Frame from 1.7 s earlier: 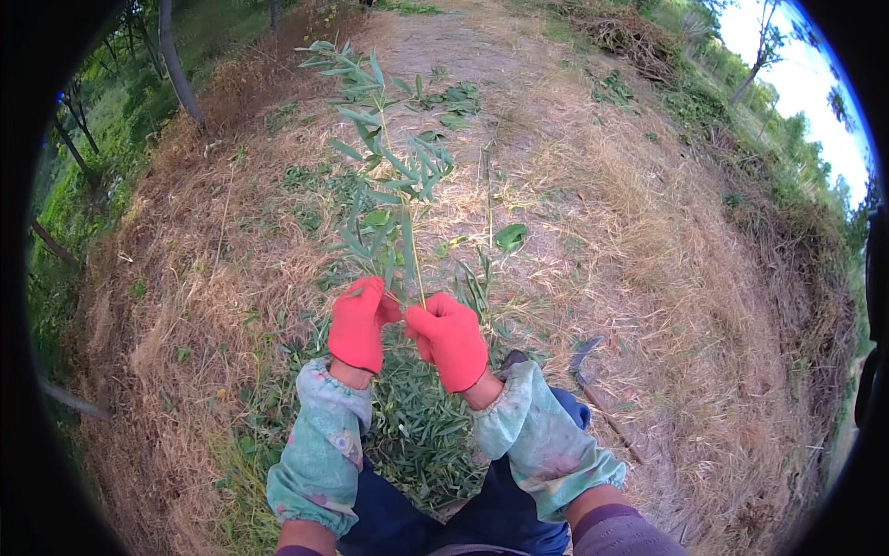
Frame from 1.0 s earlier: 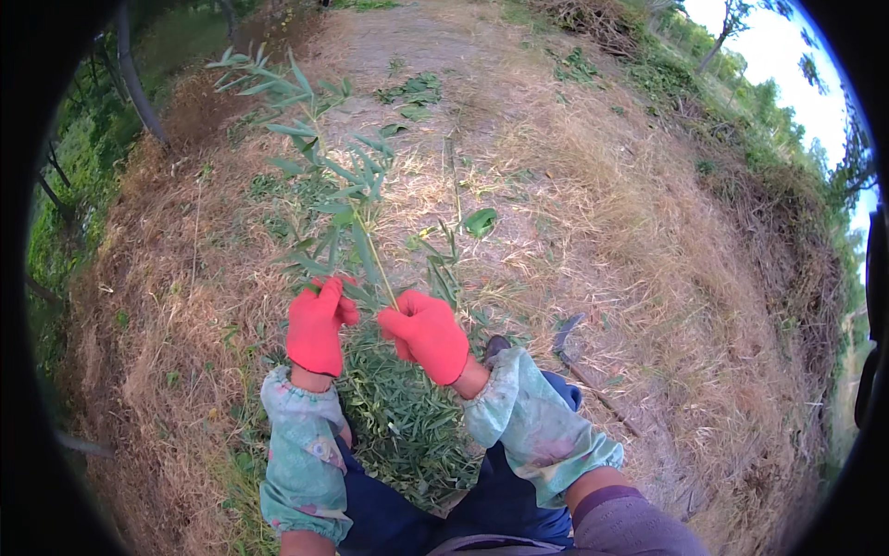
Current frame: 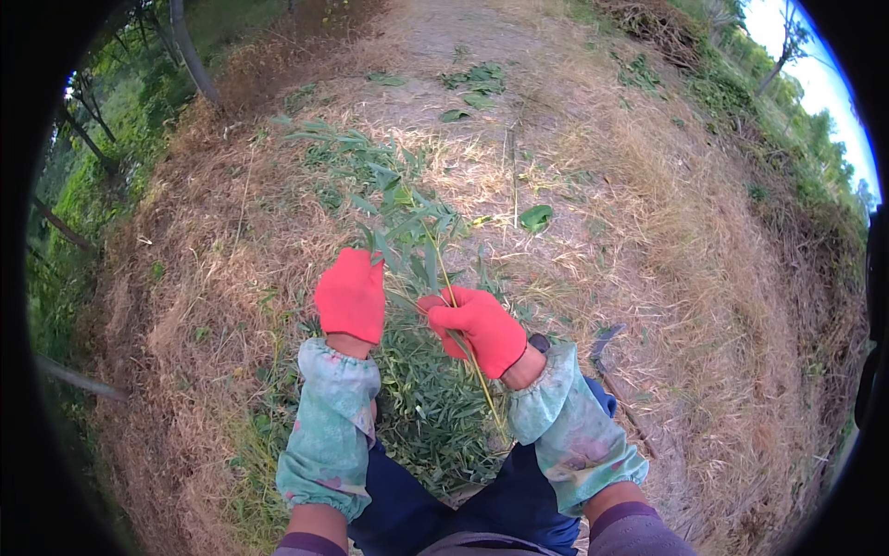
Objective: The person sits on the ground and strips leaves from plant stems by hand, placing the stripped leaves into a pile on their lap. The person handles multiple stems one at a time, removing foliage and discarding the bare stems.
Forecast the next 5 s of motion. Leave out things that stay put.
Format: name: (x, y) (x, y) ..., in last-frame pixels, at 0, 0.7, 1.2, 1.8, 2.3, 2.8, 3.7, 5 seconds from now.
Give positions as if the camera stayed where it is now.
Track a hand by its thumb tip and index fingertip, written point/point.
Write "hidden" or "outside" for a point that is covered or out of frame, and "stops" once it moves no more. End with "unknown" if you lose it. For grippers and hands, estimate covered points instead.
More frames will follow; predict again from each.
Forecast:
leafy bamboo branch: (428, 239) (450, 214) (529, 212) (458, 247) (468, 220) (481, 247) (469, 239) (449, 348)
left hand: (379, 256)/(368, 265) (353, 246)/(356, 268) (390, 279)/(380, 269) (425, 268)/(423, 277) (333, 227)/(350, 245) (425, 262)/(440, 261) (342, 238)/(353, 250) (437, 293)/(451, 295)
right hand: (433, 313)/(425, 306) (445, 291)/(437, 287) (528, 260)/(511, 253) (467, 287)/(453, 290) (463, 296)/(461, 305) (479, 287)/(471, 299) (455, 297)/(454, 313) (461, 333)/(461, 324)

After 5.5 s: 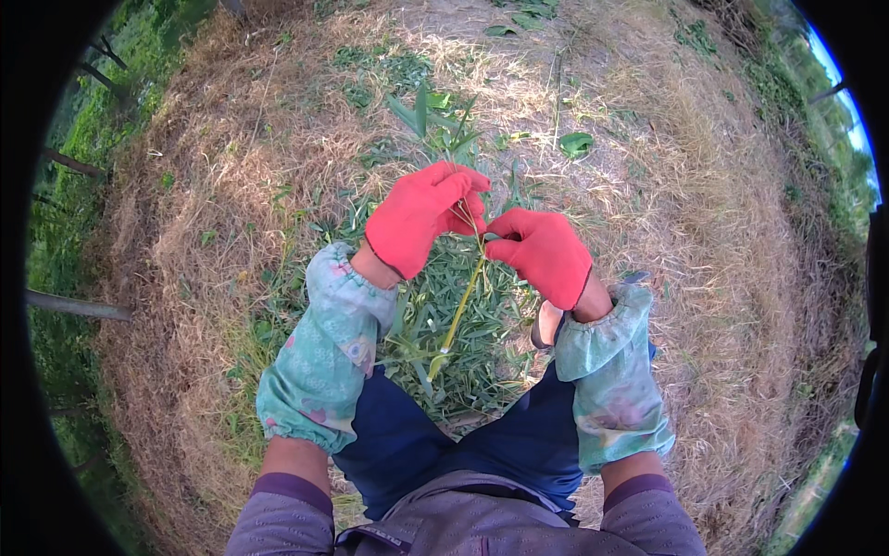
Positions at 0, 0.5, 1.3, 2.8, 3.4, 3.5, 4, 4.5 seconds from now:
leafy bamboo branch: (481, 253) (487, 283) (476, 266) (489, 264) (501, 219) (478, 212) (498, 279) (486, 275)
left hand: (462, 175)/(483, 183) (494, 202)/(517, 223) (502, 210)/(500, 205) (520, 206)/(518, 217) (569, 203)/(562, 195) (563, 223)/(555, 219) (523, 243)/(528, 256) (503, 240)/(505, 232)
right hand: (493, 248)/(494, 237) (551, 178)/(544, 191) (529, 208)/(540, 179) (534, 205)/(532, 199) (591, 174)/(590, 176) (639, 174)/(637, 181) (563, 220)/(563, 222) (521, 214)/(533, 218)

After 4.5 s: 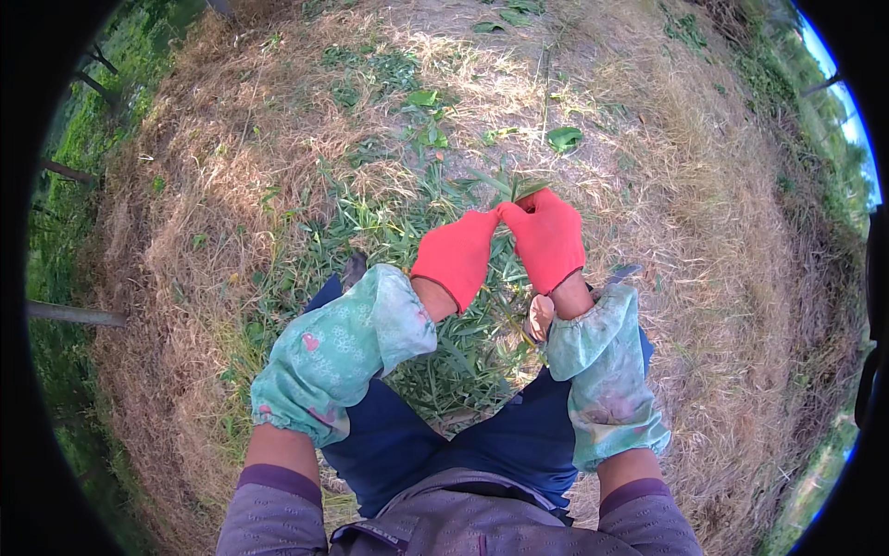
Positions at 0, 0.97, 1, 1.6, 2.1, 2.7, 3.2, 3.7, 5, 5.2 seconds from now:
leafy bamboo branch: (469, 271) (463, 289) (464, 289) (470, 290) (460, 290) (463, 293) (461, 291) (470, 302) (495, 289) (494, 271)
left hand: (486, 236)/(488, 227) (491, 235)/(491, 248) (491, 235)/(490, 248) (490, 229)/(490, 245) (491, 232)/(492, 253) (497, 239)/(497, 259) (486, 229)/(489, 253) (494, 235)/(499, 257) (545, 330)/(546, 323) (534, 363)/(525, 351)
right hand: (502, 209)/(515, 213) (545, 201)/(547, 194) (541, 207)/(541, 196) (550, 192)/(552, 195) (502, 241)/(494, 232) (554, 189)/(553, 178) (504, 217)/(503, 214) (553, 179)/(562, 170) (510, 284)/(492, 283) (511, 272)/(482, 283)

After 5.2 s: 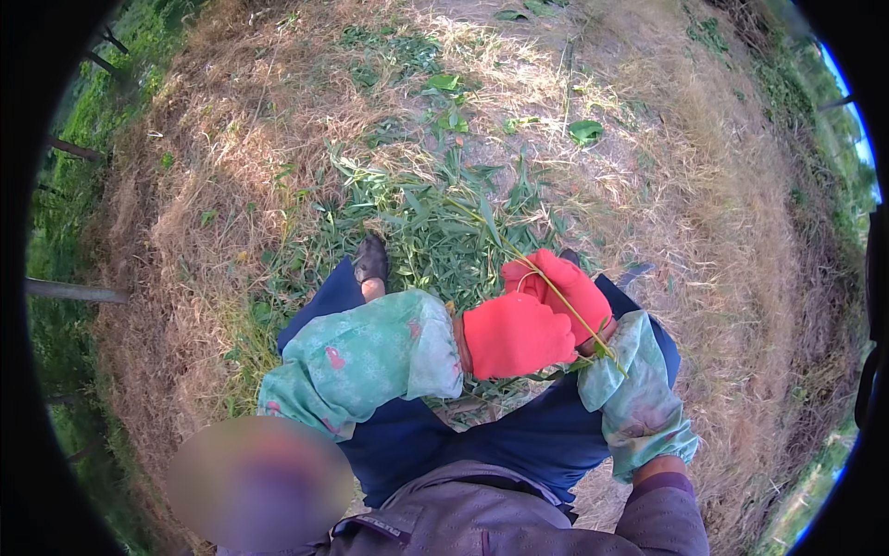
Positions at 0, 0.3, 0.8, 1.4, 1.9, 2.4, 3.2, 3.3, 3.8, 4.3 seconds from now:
leafy bamboo branch: (525, 260) (598, 174) (515, 177) (497, 169) (500, 172) (467, 185) (489, 179) (485, 175) (471, 180) (459, 187)
left hand: (559, 357)/(550, 343) (564, 401)/(574, 373) (517, 185)/(511, 180) (442, 126)/(456, 139) (509, 203)/(513, 212) (428, 123)/(426, 117) (466, 154)/(460, 159) (401, 111)/(395, 114) (487, 158)/(493, 167) (386, 96)/(407, 118)
right hand: (544, 262)/(513, 271) (586, 214)/(579, 207) (518, 232)/(520, 233) (501, 224)/(503, 239) (526, 227)/(525, 244) (483, 242)/(495, 248) (497, 235)/(506, 242) (499, 231)/(511, 233) (486, 222)/(493, 207) (545, 217)/(526, 218)

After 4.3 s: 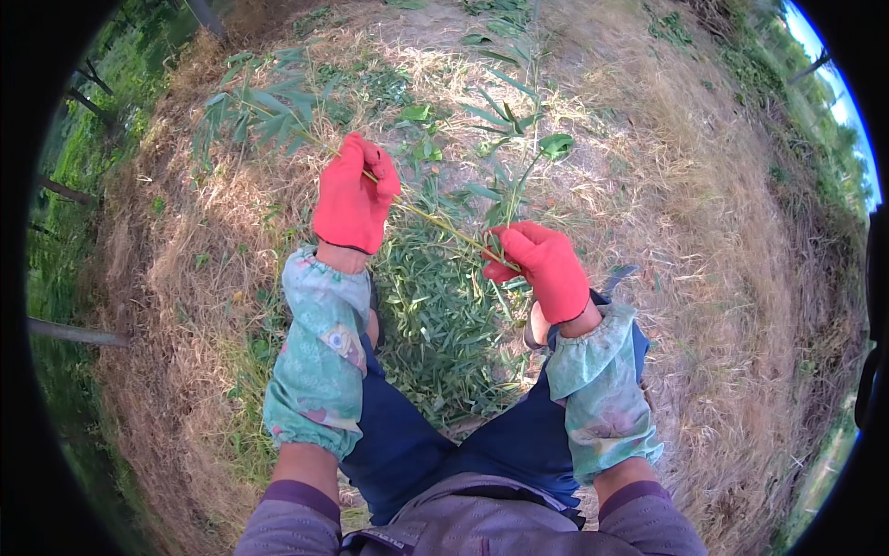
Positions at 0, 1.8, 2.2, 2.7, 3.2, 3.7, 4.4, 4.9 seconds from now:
leafy bamboo branch: (424, 215) (444, 207) (429, 222) (418, 230) (419, 202) (429, 206) (428, 215) (455, 224)
left hand: (351, 140)/(371, 158) (439, 185)/(455, 193) (413, 174)/(429, 177) (399, 169)/(423, 174) (411, 177)/(431, 181) (453, 215)/(456, 237) (450, 231)/(448, 249) (469, 263)/(460, 264)
right hand: (507, 234)/(491, 237) (488, 223)/(496, 229) (505, 232)/(521, 237) (489, 221)/(487, 201) (459, 212)/(454, 205) (479, 215)/(472, 203) (471, 223)/(467, 212) (518, 178)/(517, 161)

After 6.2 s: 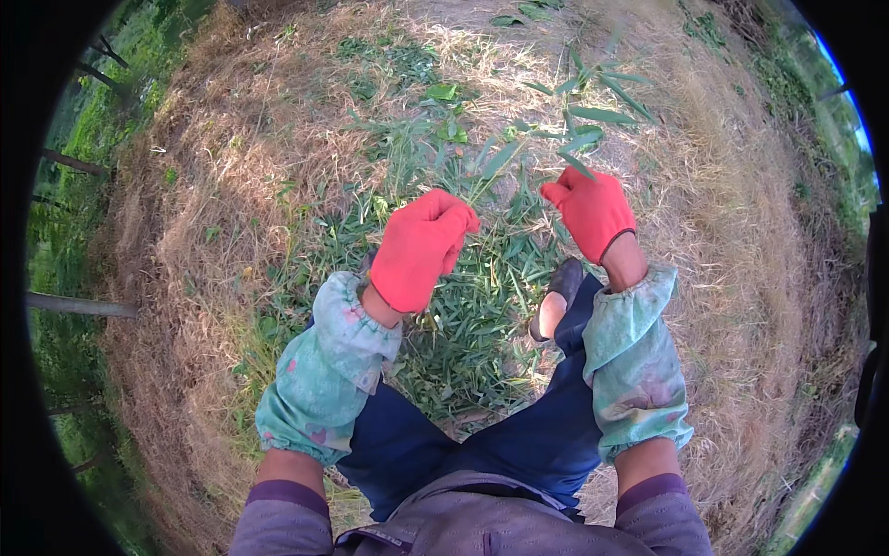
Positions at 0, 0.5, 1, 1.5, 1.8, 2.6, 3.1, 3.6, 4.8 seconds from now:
leafy bamboo branch: (475, 195) (489, 219) (483, 214) (479, 202) (481, 208) (481, 206) (493, 204) (493, 217) (485, 205)
left hand: (466, 213)/(471, 222) (492, 230)/(490, 240) (480, 222)/(483, 234) (482, 218)/(477, 223) (474, 229)/(465, 223) (478, 224)/(472, 224) (487, 210)/(489, 229) (502, 238)/(495, 249) (506, 216)/(508, 227)
right hand: (549, 192)/(565, 194) (514, 212)/(501, 189) (500, 219)/(497, 212) (543, 184)/(538, 171) (511, 198)/(494, 175) (498, 197)/(504, 191) (522, 180)/(529, 179) (580, 179)/(569, 180) (524, 208)/(524, 203)

